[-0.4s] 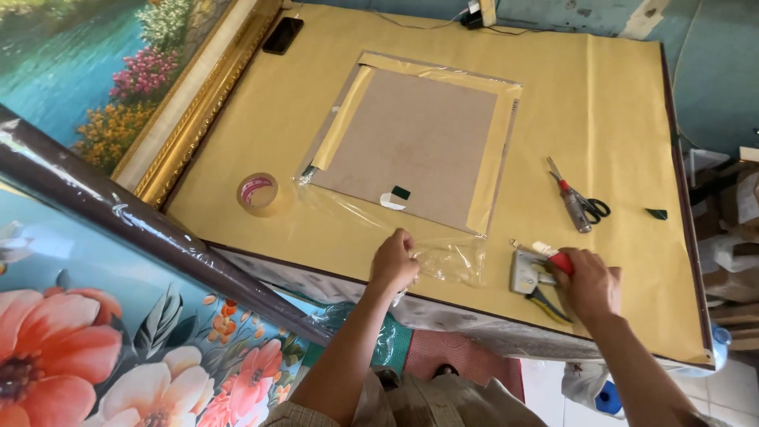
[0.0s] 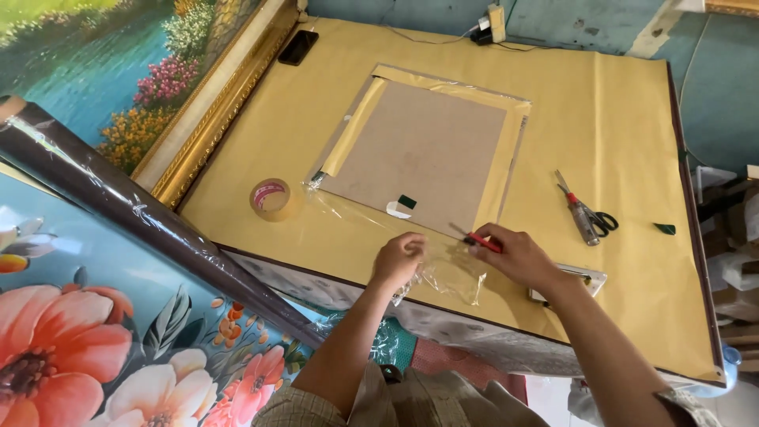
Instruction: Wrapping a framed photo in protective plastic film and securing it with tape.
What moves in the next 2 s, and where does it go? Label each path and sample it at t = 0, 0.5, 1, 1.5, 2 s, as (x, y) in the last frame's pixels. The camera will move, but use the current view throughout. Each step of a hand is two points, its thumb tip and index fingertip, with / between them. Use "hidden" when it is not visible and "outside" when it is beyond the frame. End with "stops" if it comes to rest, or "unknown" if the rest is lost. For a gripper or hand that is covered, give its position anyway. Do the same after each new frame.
red utility knife: (482, 242) (439, 246) (508, 255) (509, 274) (486, 264)
left hand: (424, 254)/(428, 239) (424, 263)/(424, 231) (436, 276)/(447, 263) (475, 293)/(481, 259) (463, 286)/(465, 252)
right hand: (474, 254)/(476, 243) (437, 252)/(443, 250) (504, 263)/(503, 263) (506, 277)/(504, 276) (481, 268)/(485, 267)

